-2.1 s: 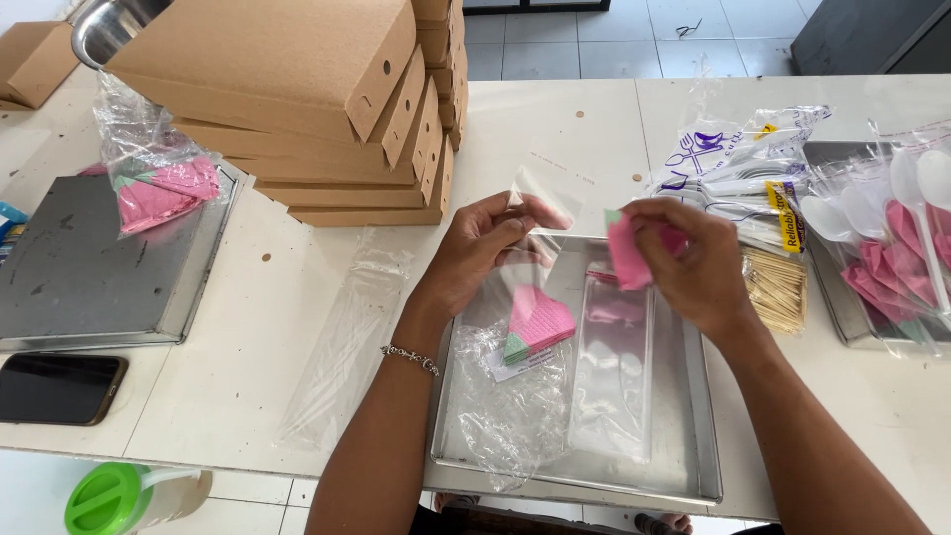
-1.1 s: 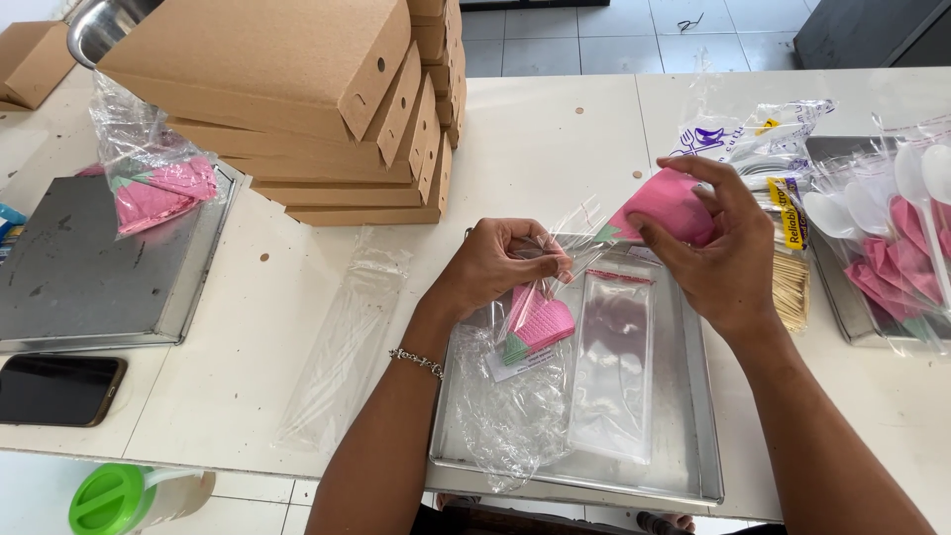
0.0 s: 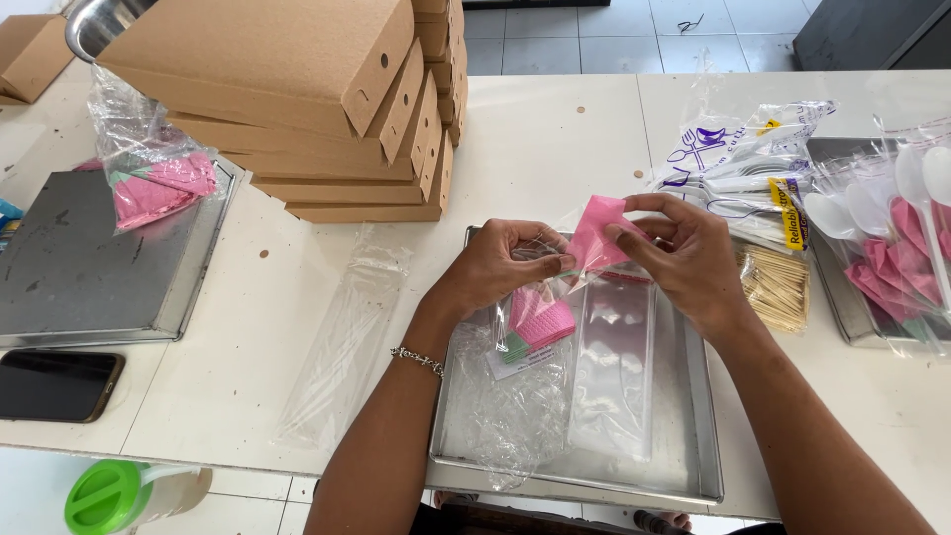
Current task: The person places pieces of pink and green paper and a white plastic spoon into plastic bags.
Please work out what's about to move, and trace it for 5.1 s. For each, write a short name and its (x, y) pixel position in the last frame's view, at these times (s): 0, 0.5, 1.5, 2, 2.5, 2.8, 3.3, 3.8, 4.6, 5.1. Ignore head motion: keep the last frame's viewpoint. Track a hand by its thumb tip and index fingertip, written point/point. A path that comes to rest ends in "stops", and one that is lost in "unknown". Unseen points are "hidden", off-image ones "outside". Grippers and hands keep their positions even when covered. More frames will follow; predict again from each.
pink and green folded paper: (597, 238) (620, 234) (568, 230) (559, 223) (554, 221) (551, 217) (531, 195) (523, 189) stops
clear plastic bag: (547, 273) (591, 228) (547, 214) (546, 210) stops
wooden toothpick: hidden hidden hidden hidden hidden hidden hidden hidden (712, 256) (659, 233)
left hand: (571, 262)/(572, 253) (568, 241)/(555, 184) (555, 224)/(548, 207) (554, 219)/(552, 208) (539, 195)/(554, 225) (558, 215)/(556, 236) (553, 209)/(557, 227) (540, 208)/(558, 206) (543, 211)/(534, 241) (538, 205)/(557, 206)
right hand: (613, 244)/(616, 210) (625, 223)/(640, 203) (602, 238)/(620, 207) (584, 246)/(568, 231) (570, 259)/(550, 219) (571, 265)/(551, 224) (595, 254)/(563, 241) (725, 273)/(723, 274) (721, 261)/(719, 257) (691, 231)/(685, 223)

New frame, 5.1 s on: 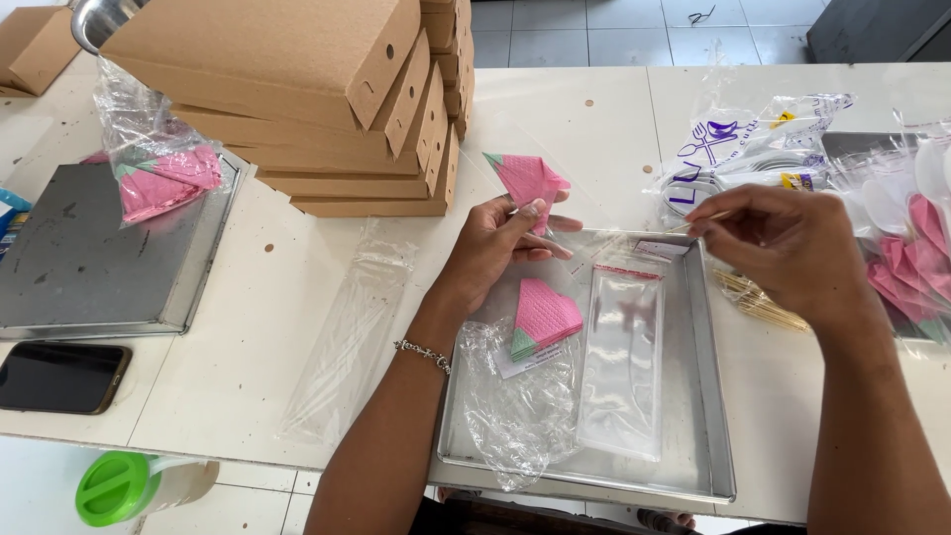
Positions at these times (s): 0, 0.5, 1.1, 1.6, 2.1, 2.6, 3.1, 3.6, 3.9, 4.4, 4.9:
wooden toothpick: (669, 230) (583, 234) (579, 221) (566, 222) (550, 218) hidden hidden hidden hidden hidden hidden
left hand: (545, 201)/(564, 202) (542, 195)/(560, 197) (556, 193)/(564, 211) (561, 194)/(561, 224) (556, 195)/(566, 222) (550, 187)/(565, 217) (539, 195)/(580, 205) (549, 200)/(586, 219) (549, 201)/(576, 221) (555, 210)/(572, 192) (554, 214)/(550, 212)
right hand: (702, 229)/(696, 220) (606, 237)/(611, 233) (610, 226)/(610, 220) (601, 228)/(586, 218) (583, 254)/(552, 221) (578, 257)/(566, 248) (571, 268)/(556, 248) (575, 268)/(555, 219) (575, 273)/(559, 219) (582, 266)/(559, 226) (769, 157)/(767, 138)

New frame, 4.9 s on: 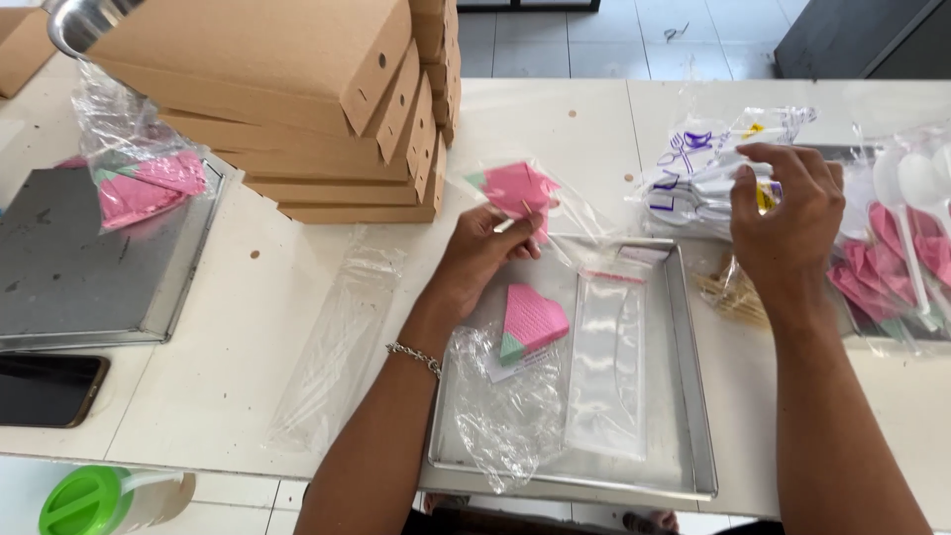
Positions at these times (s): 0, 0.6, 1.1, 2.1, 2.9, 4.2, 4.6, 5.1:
pink and green folded paper: (517, 190) (515, 195) (513, 195) (512, 196) (511, 195) (485, 179) stops
clear plastic bag: (547, 208) (543, 210) (541, 211) (540, 212) (542, 211) (527, 190) (535, 190) (536, 193)
white plastic spoon: hidden hidden hidden hidden hidden (693, 182) (678, 189) (671, 206)
left hand: (543, 221)/(539, 219) (541, 223)/(544, 233) (539, 222)/(542, 229) (537, 223)/(542, 229) (538, 224)/(540, 230) (518, 192)/(534, 215) (524, 194)/(534, 225) (525, 199)/(526, 230)
right hand: (743, 168)/(741, 150) (736, 152)/(715, 147) (741, 160)/(696, 155) (718, 155)/(705, 152) (755, 128)/(699, 142) (734, 161)/(722, 155) (716, 192)/(720, 177) (713, 196)/(708, 184)

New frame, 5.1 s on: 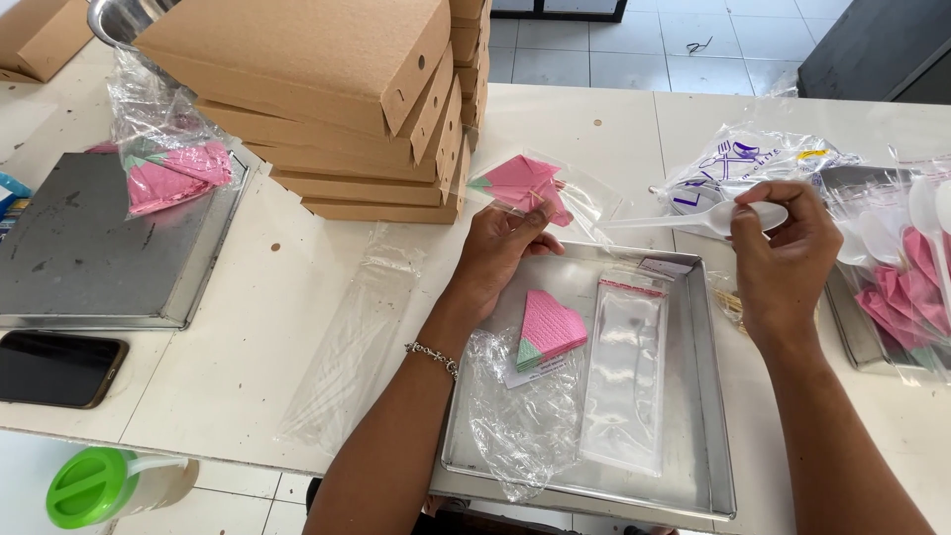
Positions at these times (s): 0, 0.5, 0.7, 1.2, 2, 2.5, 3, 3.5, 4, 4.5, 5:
pink and green folded paper: (520, 183) (520, 185) (522, 186) (520, 181) (522, 187) (534, 196) (533, 196) (544, 205) (585, 217) (626, 236) outside
clear plastic bag: (565, 199) (569, 200) (572, 202) (571, 198) (577, 204) (584, 212) (585, 203) (584, 214) (607, 219) (651, 190) outside
white plastic spoon: (701, 220) (715, 206) (703, 208) (658, 206) (617, 216) (604, 211) (609, 197) (581, 212) (610, 222) (657, 201) outside
left hand: (554, 205)/(552, 236) (556, 206)/(552, 229) (558, 207)/(571, 210) (555, 203)/(567, 192) (513, 177)/(573, 193) (536, 192)/(576, 213) (526, 192)/(575, 220) (543, 208)/(571, 242) (562, 213)/(564, 215) (594, 262)/(592, 239) (586, 231)/(598, 223)
right hand: (746, 212)/(742, 199) (755, 211)/(758, 199) (741, 207)/(749, 201) (691, 208)/(702, 201) (660, 235)/(670, 204) (642, 251)/(662, 219) (661, 230)/(671, 203) (647, 236)/(638, 213) (660, 240)/(707, 181) (640, 247)/(637, 237) outside

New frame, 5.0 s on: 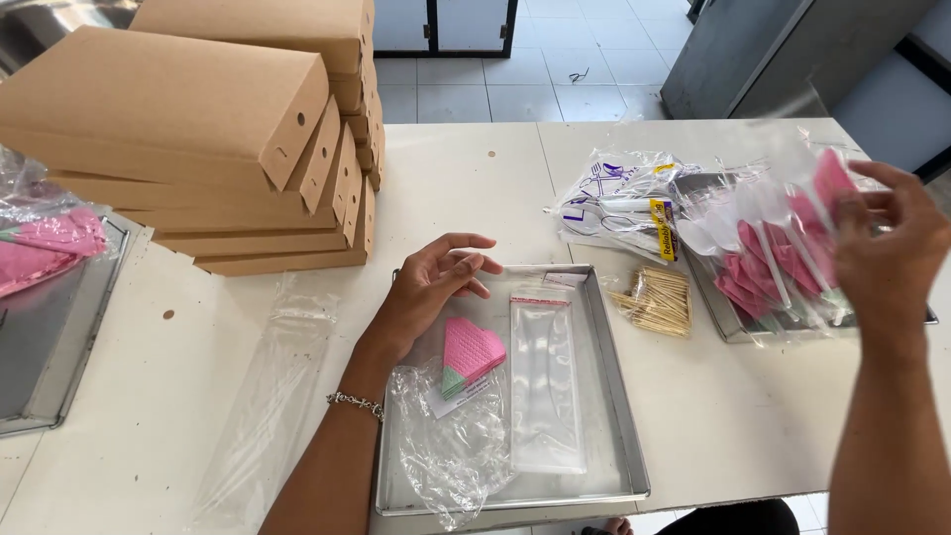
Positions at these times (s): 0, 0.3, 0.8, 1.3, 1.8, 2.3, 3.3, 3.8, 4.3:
pink and green folded paper: (834, 186) (829, 216) (829, 216) (829, 216) hidden hidden hidden hidden hidden
clear plastic bag: (814, 158) (821, 198) (821, 198) (821, 198) hidden hidden hidden hidden hidden
white plastic spoon: (807, 178) (797, 221) (797, 221) (797, 221) (797, 221) (797, 221) hidden hidden hidden
clear plastic bag: (545, 383) (545, 383) (545, 383) (538, 383) (497, 295) (498, 284) (478, 269) (449, 252) (453, 253)
left hand: (481, 258)/(493, 249) (478, 259)/(491, 252) (472, 259)/(486, 245) (474, 261)/(485, 247) (473, 254)/(499, 272) (499, 294)/(503, 297) (482, 262)/(483, 260) (451, 249)/(455, 252) (452, 245)/(459, 244)
right hand: (842, 191)/(853, 165) (844, 205)/(867, 171) (543, 334)/(539, 298) (557, 305)/(552, 292) (512, 266)/(504, 214) (513, 267)/(507, 258) (485, 339)/(479, 332) (486, 342)/(481, 327) (480, 343)/(467, 318)

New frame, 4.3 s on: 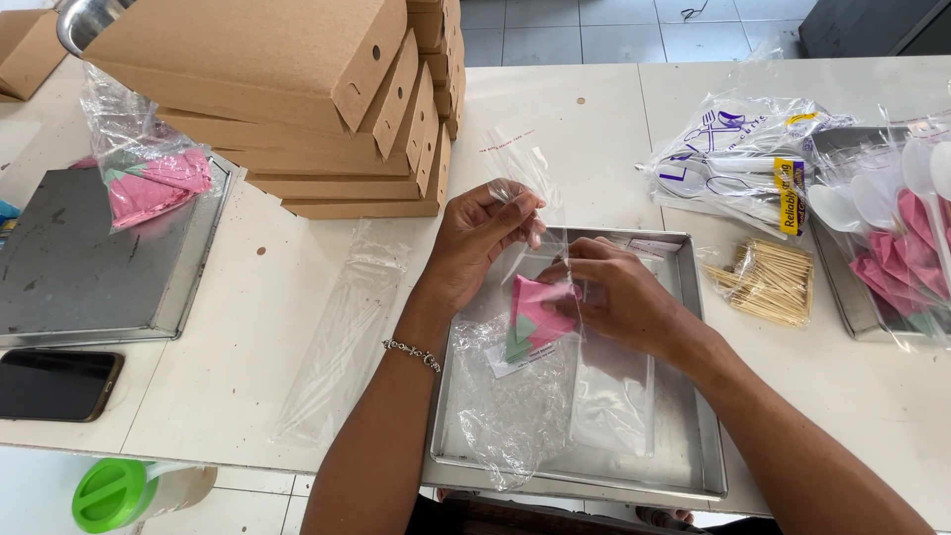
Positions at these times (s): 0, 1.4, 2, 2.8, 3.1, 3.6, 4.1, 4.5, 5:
clear plastic bag: (529, 208) (554, 270) (545, 285) (539, 298) (535, 303) (535, 305) (535, 299) (618, 186) (548, 193)
pink and green folded paper: (541, 309) (659, 192) (630, 216) (616, 237) (599, 245) (601, 257) (605, 266) (660, 199) (609, 233)
left hand: (529, 199)/(536, 200) (578, 269)/(569, 280) (578, 278)/(579, 277) (574, 276)/(574, 277) (583, 281)/(583, 284) (570, 286)/(570, 291) (579, 293)/(584, 284) (546, 197)/(516, 163) (575, 231)/(580, 226)
right hand: (550, 308)/(538, 281) (655, 204)/(657, 202) (627, 239)/(623, 209) (626, 254)/(619, 224) (597, 262)/(590, 235) (600, 267)/(586, 212) (600, 282)/(587, 270) (660, 201)/(670, 179) (599, 240)/(606, 221)

